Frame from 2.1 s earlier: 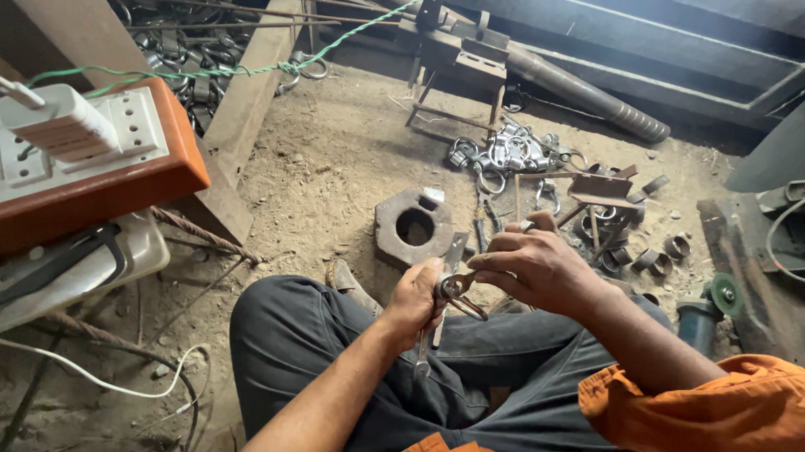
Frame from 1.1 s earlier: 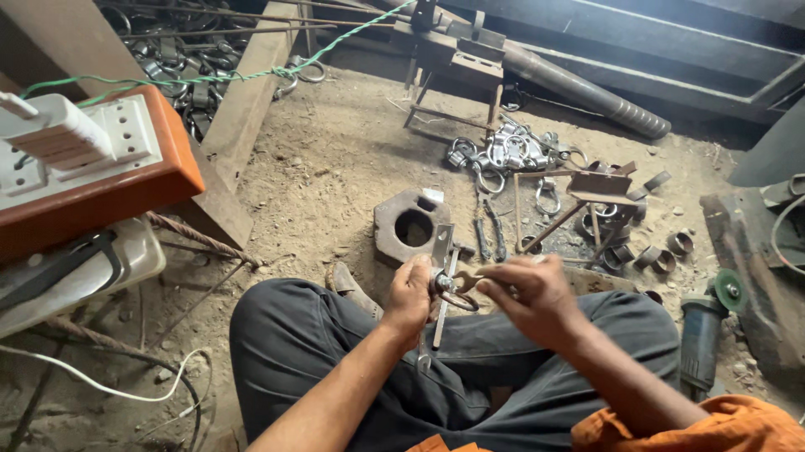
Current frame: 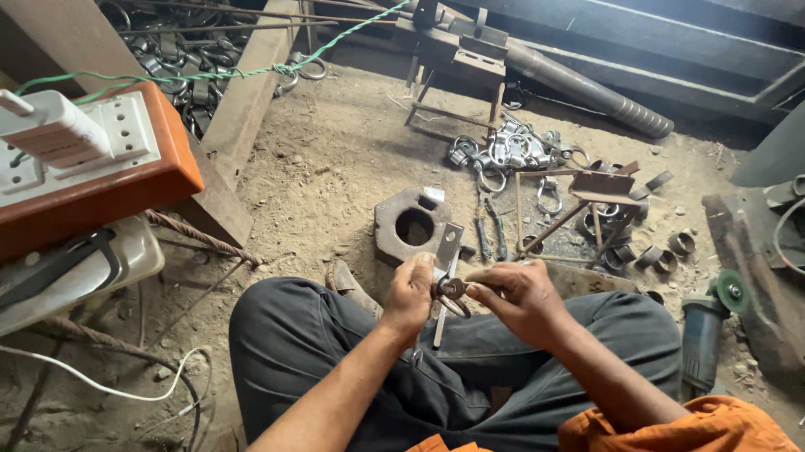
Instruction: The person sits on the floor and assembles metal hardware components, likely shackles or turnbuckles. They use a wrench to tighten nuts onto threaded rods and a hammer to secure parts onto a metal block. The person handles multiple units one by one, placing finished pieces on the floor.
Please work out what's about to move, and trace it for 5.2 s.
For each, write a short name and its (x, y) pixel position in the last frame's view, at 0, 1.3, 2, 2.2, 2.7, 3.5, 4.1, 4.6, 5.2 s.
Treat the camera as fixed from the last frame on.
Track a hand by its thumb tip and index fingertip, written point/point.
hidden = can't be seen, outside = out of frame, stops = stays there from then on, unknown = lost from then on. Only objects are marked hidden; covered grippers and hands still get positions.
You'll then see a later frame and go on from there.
dark open-ended wrench: (484, 288) (479, 264) (477, 265) (477, 270) (484, 278) (483, 298) (481, 285) (480, 262) (481, 266)
silver combination wrench: (418, 339) (425, 346) (418, 354) (417, 356) (417, 354) (428, 346) (431, 342) (429, 345) (425, 348)
left hand: (425, 256)/(439, 263) (428, 257)/(442, 280) (435, 263)/(447, 289) (438, 266)/(450, 289) (429, 266)/(448, 281) (431, 259)/(444, 277) (424, 253)/(444, 271) (427, 255)/(440, 279) (437, 260)/(446, 285)
right hand: (469, 292)/(467, 281) (472, 278)/(470, 269) (470, 282)/(473, 271) (471, 286)/(472, 273) (468, 287)/(477, 283) (476, 317)/(468, 293) (474, 301)/(465, 282) (479, 274)/(474, 265) (475, 285)/(472, 275)

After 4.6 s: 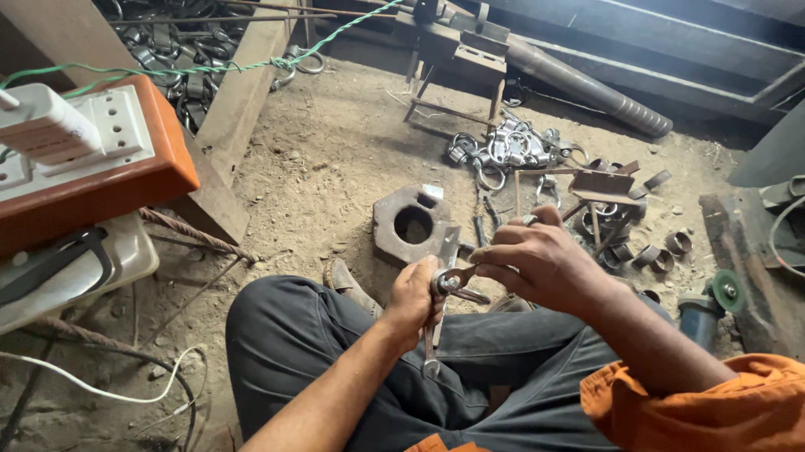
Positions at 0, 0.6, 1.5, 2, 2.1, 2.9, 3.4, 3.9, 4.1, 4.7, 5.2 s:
shiny metal ring shackle with flat bracket: (447, 280) (455, 288) (457, 297) (452, 292) (445, 286) (441, 276) (445, 271) (451, 274) (453, 276) (453, 279) (465, 278)
dark open-ended wrench: (483, 261) (485, 266) (493, 294) (497, 264) (503, 265) (484, 274) (487, 262) (483, 271) (486, 268) (484, 272) (503, 272)
silver combination wrench: (430, 344) (427, 347) (418, 356) (423, 351) (422, 347) hidden hidden (395, 342) (399, 346) (400, 348) (422, 331)
left hand: (429, 254)/(442, 278) (439, 259)/(448, 284) (441, 266)/(452, 289) (434, 264)/(446, 285) (427, 260)/(440, 283) (446, 270)/(444, 271) (449, 271)/(441, 267) (453, 272)/(447, 272) (445, 265)/(448, 281) (440, 266)/(442, 285) (438, 295)/(463, 274)
right hand: (482, 273)/(477, 264) (478, 285)/(475, 274) (484, 297)/(486, 291) (503, 268)/(489, 273) (507, 269)/(492, 274) (472, 283)/(461, 289) (475, 273)/(463, 282) (463, 279)/(457, 276) (465, 276)/(455, 273) (464, 281)/(453, 286) (479, 274)/(465, 284)

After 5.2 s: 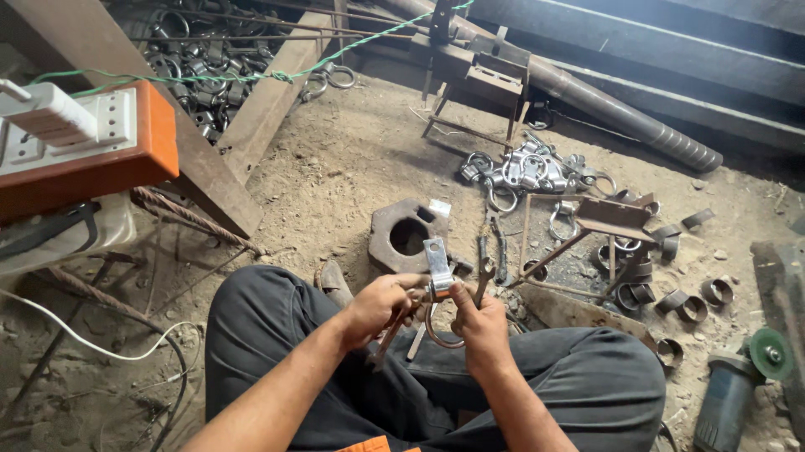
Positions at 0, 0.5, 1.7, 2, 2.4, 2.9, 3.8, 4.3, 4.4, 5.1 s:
shiny metal ring shackle with flat bracket: (441, 288) (443, 287) (444, 294) (443, 293) (443, 289) (436, 293) (420, 336) (415, 371) (418, 374) (418, 392)
dark open-ended wrench: (482, 286) (483, 288) (476, 289) (475, 289) (483, 291) (471, 296) (481, 319) (465, 341) (465, 345) (464, 368)
silver combination wrench: (391, 333) (401, 315) (414, 290) (415, 289) (416, 288) (422, 311) (423, 371) (423, 419) (426, 426) (395, 398)
left hand: (410, 300)/(441, 283) (416, 296)/(432, 303) (432, 298)/(425, 278) (429, 298)/(430, 278) (426, 296)/(429, 276) (431, 312)/(437, 272) (400, 358)/(434, 307) (391, 411)/(425, 339) (396, 418)/(431, 347) (404, 431)/(433, 369)
right hand: (456, 285)/(444, 293) (456, 285)/(445, 289) (467, 287)/(449, 301) (465, 287)/(446, 298) (469, 289)/(452, 298) (452, 293)/(433, 300) (465, 326)/(468, 323) (456, 358)/(479, 348) (454, 360)/(480, 351) (457, 376)/(466, 371)

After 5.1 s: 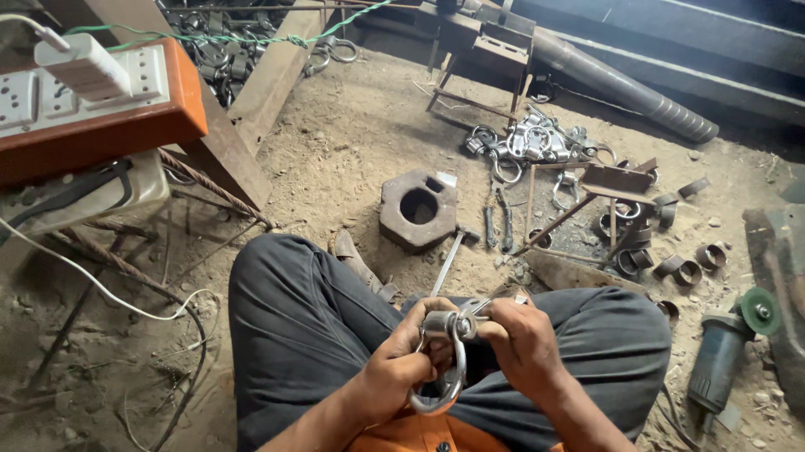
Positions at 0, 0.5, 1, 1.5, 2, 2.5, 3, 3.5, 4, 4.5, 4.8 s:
shiny metal ring shackle with flat bracket: (444, 339) (444, 338) (446, 340) (453, 369) (453, 383) (450, 372) stops
dark open-ended wrench: (484, 319) (475, 331) (491, 327) (494, 338) (491, 357) (485, 375) (496, 350) (490, 352) (495, 360) (490, 348) (480, 375)
silver combination wrench: (423, 345) (423, 345) (422, 344) hidden hidden hidden (433, 386) (433, 383) (436, 393) (433, 381) (435, 390)
left hand: (432, 374)/(458, 317) (436, 368)/(455, 316) (438, 366)/(459, 316) (436, 394)/(465, 347) (428, 405)/(464, 356) (424, 402)/(452, 349) (431, 393)/(459, 342) (432, 398)/(465, 345) (436, 388)/(452, 341) (438, 394)/(458, 344) (430, 391)/(452, 345)
right hand: (479, 325)/(486, 322) (474, 327)/(482, 345) (495, 326)/(498, 342) (487, 349)/(500, 325) (484, 373)/(504, 354) (480, 375)/(489, 390) (491, 361)/(508, 336) (492, 365)/(503, 337) (496, 362)/(501, 365) (482, 362)/(500, 335) (481, 373)/(479, 399)

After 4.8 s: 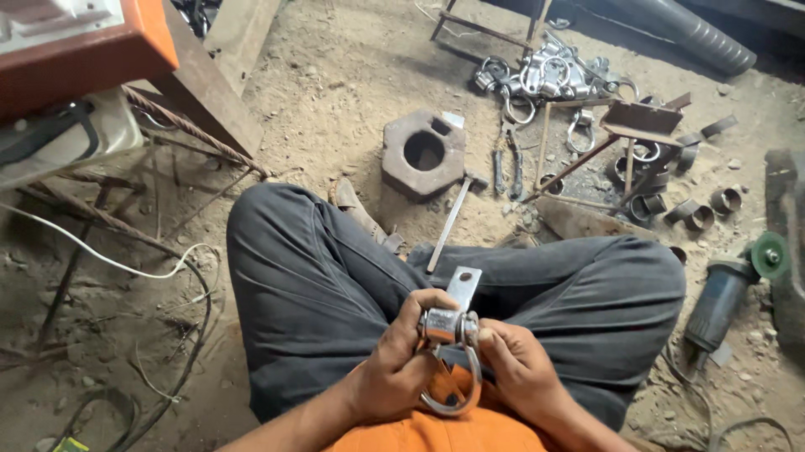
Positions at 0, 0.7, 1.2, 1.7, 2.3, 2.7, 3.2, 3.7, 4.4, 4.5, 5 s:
shiny metal ring shackle with flat bracket: (449, 333) (447, 333) (446, 328) (448, 331) (456, 338) (453, 337) (461, 335) (472, 243) (476, 212) (476, 209) (464, 221)
dark open-ended wrench: (481, 333) (486, 307) (503, 300) (494, 302) (495, 307) (496, 305) (501, 312) (530, 187) (536, 186) (535, 185) (530, 188)
silver combination wrench: (434, 352) hidden hidden hidden hidden hidden hidden (455, 246) (433, 248) (436, 245) (440, 240)
left hand: (428, 352)/(451, 306) (430, 354)/(455, 305) (427, 350)/(453, 300) (427, 350)/(455, 304) (433, 355)/(469, 314) (432, 356)/(464, 310) (436, 356)/(473, 312) (447, 271)/(468, 186) (458, 220)/(468, 203) (463, 225)/(465, 192) (447, 202)/(481, 227)
right hand: (481, 331)/(479, 355) (483, 319)/(496, 300) (494, 312)/(510, 290) (483, 318)/(503, 292) (496, 321)/(510, 294) (486, 321)/(503, 292) (495, 321)/(506, 309) (499, 201)/(488, 207) (500, 186)/(495, 187) (500, 184)/(492, 184) (493, 188)/(485, 183)

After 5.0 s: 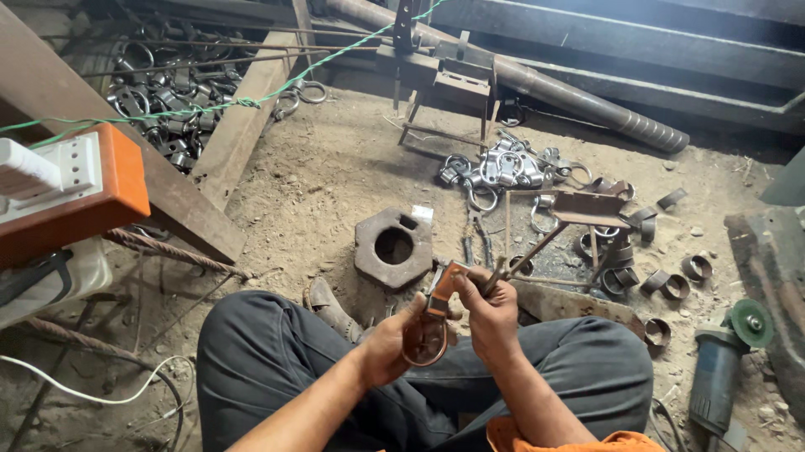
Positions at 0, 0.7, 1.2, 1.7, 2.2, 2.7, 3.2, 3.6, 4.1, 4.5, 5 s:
shiny metal ring shackle with flat bracket: (434, 314) (386, 301) (394, 309) (393, 320) (386, 332) (384, 338) (384, 339) (388, 342) (386, 338) (388, 330) (424, 321)
dark open-ended wrench: (493, 279) (468, 281) (479, 292) (453, 301) (428, 319) (429, 319) (429, 328) (429, 336) (417, 340) (450, 317) (449, 308)
silver combination wrench: (413, 333) (369, 324) (375, 328) (377, 336) (370, 347) (372, 355) hidden hidden hidden hidden (392, 325)
left hand: (416, 295)/(453, 316) (348, 271)/(406, 281) (368, 275)/(414, 282) (371, 273)/(404, 284) (390, 281)/(407, 315) (384, 288)/(401, 321) (384, 288)/(400, 320) (388, 292)/(400, 324) (378, 286)/(388, 322) (372, 282)/(394, 305) (406, 341)/(414, 286)
right hand: (457, 281)/(451, 275) (466, 285)/(458, 268) (473, 303)/(467, 280) (446, 318)/(438, 294) (446, 322)/(433, 306) (441, 325)/(464, 323) (435, 338)/(458, 343) (436, 343)/(459, 354) (424, 353)/(433, 377) (434, 343)/(437, 348) (441, 330)/(427, 326)

